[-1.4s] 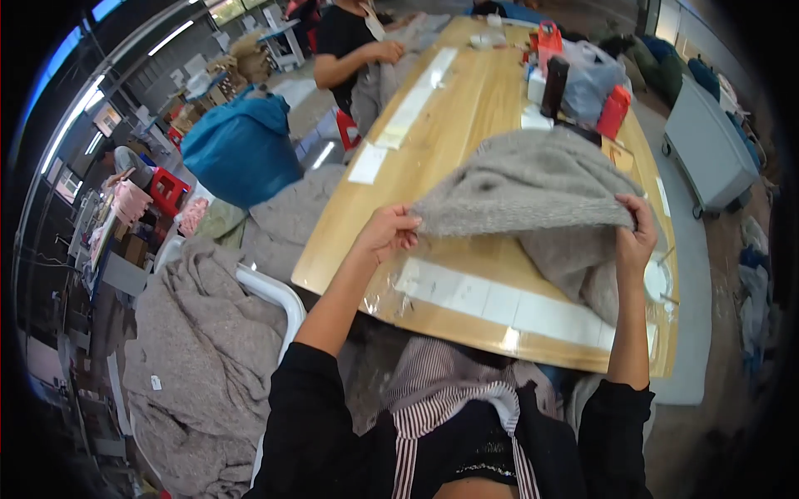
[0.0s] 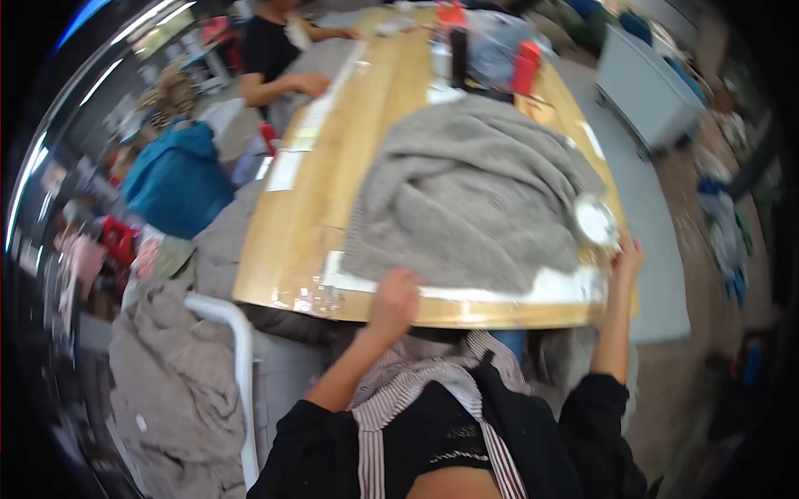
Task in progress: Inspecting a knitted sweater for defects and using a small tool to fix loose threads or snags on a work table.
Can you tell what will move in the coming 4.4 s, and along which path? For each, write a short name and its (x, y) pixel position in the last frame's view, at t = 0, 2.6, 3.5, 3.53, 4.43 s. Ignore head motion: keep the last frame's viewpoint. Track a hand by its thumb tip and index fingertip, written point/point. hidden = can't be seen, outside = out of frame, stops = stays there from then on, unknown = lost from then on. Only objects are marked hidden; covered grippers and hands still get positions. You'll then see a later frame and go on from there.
thin dabbing stick: (612, 233) (612, 233) (616, 223) (619, 221) (468, 263)
left hand: (413, 295)/(416, 282) (420, 298)/(422, 287) (469, 321)/(470, 296) (470, 322)/(471, 296) (488, 335)/(496, 300)
right hand: (623, 231)/(630, 234) (695, 264)/(752, 251) (632, 218)/(628, 220) (632, 219)/(628, 220) (478, 249)/(473, 255)

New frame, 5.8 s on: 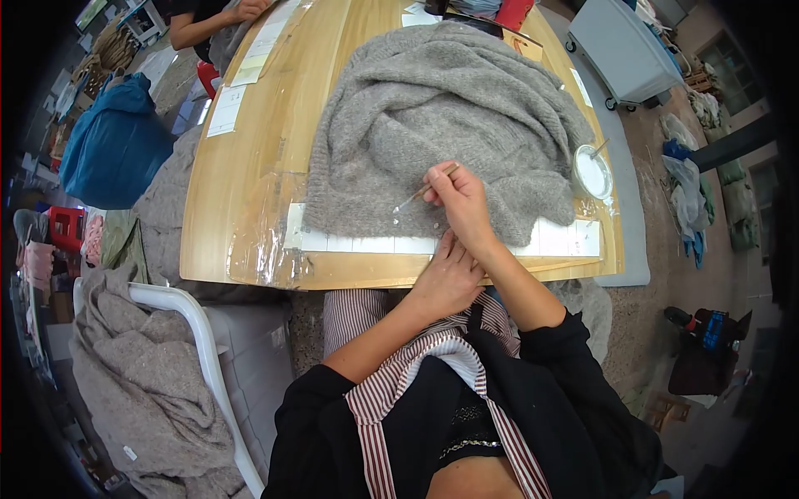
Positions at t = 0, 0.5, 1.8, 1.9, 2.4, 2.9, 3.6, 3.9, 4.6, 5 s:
grey knitted sweater: (437, 135) (437, 135) (458, 130) (456, 128) (177, 147) (150, 395) stops
grey knitted sweater: hidden hidden hidden hidden hidden hidden (561, 321) (609, 341) (478, 314) (463, 333)
thin dabbing stick: (423, 188) (381, 190) (609, 185) stops
left hand: (483, 285)/(490, 252) (485, 277)/(492, 248) (415, 110)/(418, 50) (420, 107)/(408, 54) (82, 203)/(82, 206) (172, 392)/(156, 393) (466, 315)/(475, 309) (503, 315)/(505, 294) (430, 330)/(447, 288) (264, 355)/(266, 336)
right hand: (430, 174)/(423, 182) (382, 178)/(381, 184) (614, 183)/(614, 183) (602, 190)/(608, 187) (590, 215)/(601, 206) (539, 279)/(554, 267) (551, 311)/(561, 312) (606, 276)/(610, 262) (500, 372)/(498, 344) (540, 331)/(528, 325)

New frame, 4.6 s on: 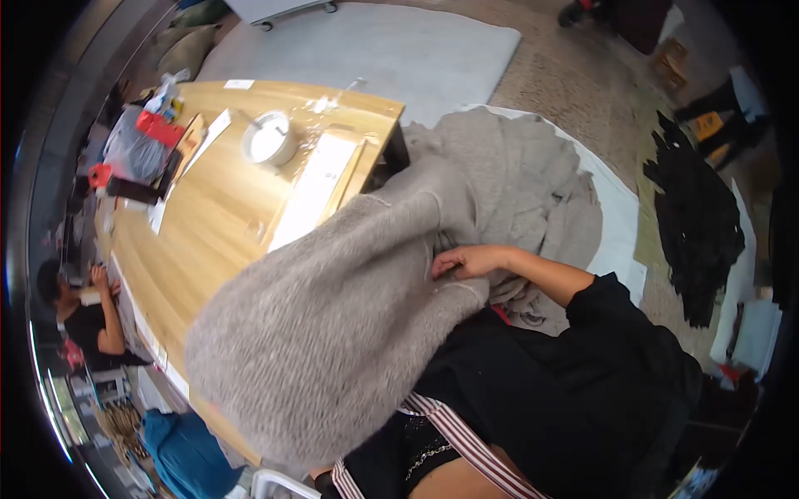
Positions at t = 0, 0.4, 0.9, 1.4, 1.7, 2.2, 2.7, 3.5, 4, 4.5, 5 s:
grey knitted sweater: (343, 312) (365, 321) (330, 306) (338, 332) (343, 308) (347, 348) (342, 345) (349, 306) stops
thin dabbing stick: (280, 131) (280, 131) (280, 131) (280, 131) (280, 131) (280, 131) (280, 131) (280, 131) (280, 131) (268, 108) (253, 157)
left hand: (245, 401)/(244, 367) (301, 461)/(298, 450) (260, 373)/(260, 345) (240, 385)/(248, 360) (270, 353)/(244, 339) (268, 466)/(253, 408) (221, 428)/(224, 418) (254, 385)/(252, 383) (312, 328)/(278, 314) (316, 327)/(284, 315) (317, 325)/(282, 308)
right hand: (457, 289)/(432, 274) (382, 264)/(376, 270) (224, 268)/(232, 293) (270, 358)/(266, 354) (229, 357)/(224, 333) (263, 336)/(256, 323) (353, 277)/(341, 270) (303, 208)/(301, 200) (304, 156)/(311, 145) (270, 96)/(280, 94) (267, 128)/(268, 139)

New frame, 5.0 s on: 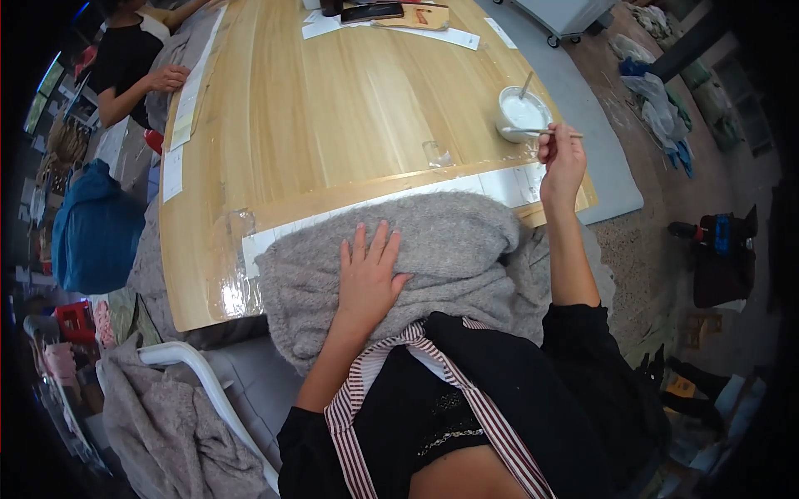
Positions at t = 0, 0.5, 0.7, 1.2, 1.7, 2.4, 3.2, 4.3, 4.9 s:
grey knitted sweater: (393, 264) (393, 264) (393, 264) (393, 264) (393, 264) (394, 267) (425, 218) (350, 103) (336, 132)
thin dabbing stick: (543, 131) (390, 197) (392, 188) (349, 198) (306, 218) (550, 118) hidden (518, 116) (518, 116)
left hand: (406, 277)/(396, 235) (411, 277)/(399, 236) (411, 277)/(401, 236) (413, 277)/(402, 237) (413, 278)/(402, 241) (287, 327)/(283, 323) (337, 299)/(328, 272) (250, 168)/(247, 175) (242, 221)/(240, 228)
right hand: (561, 125)/(549, 128) (400, 183)/(396, 192) (400, 177)/(396, 185) (350, 186)/(351, 195) (305, 203)/(308, 210) (560, 110)/(561, 108) (525, 74)/(493, 74) (392, 122)/(388, 97) (466, 183)/(462, 174)

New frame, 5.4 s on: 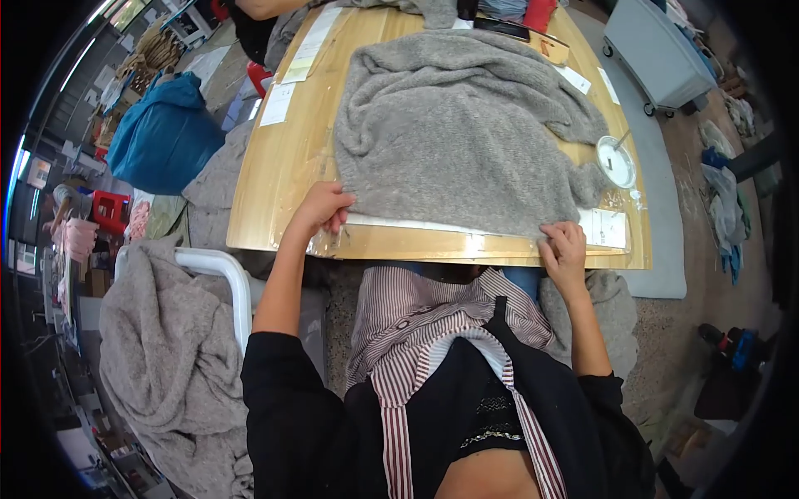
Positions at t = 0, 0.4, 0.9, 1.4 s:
grey knitted sweater: (462, 135) (480, 130) (474, 137) (474, 137)
thin dabbing stick: (609, 163) (609, 163) (626, 169) (644, 176)
left hand: (352, 200)/(346, 208) (364, 204)/(364, 202) (430, 232)/(426, 211) (496, 266)/(493, 222)
right hand: (549, 244)/(551, 232) (630, 195)/(646, 190) (618, 153)/(621, 155) (661, 172)/(652, 172)

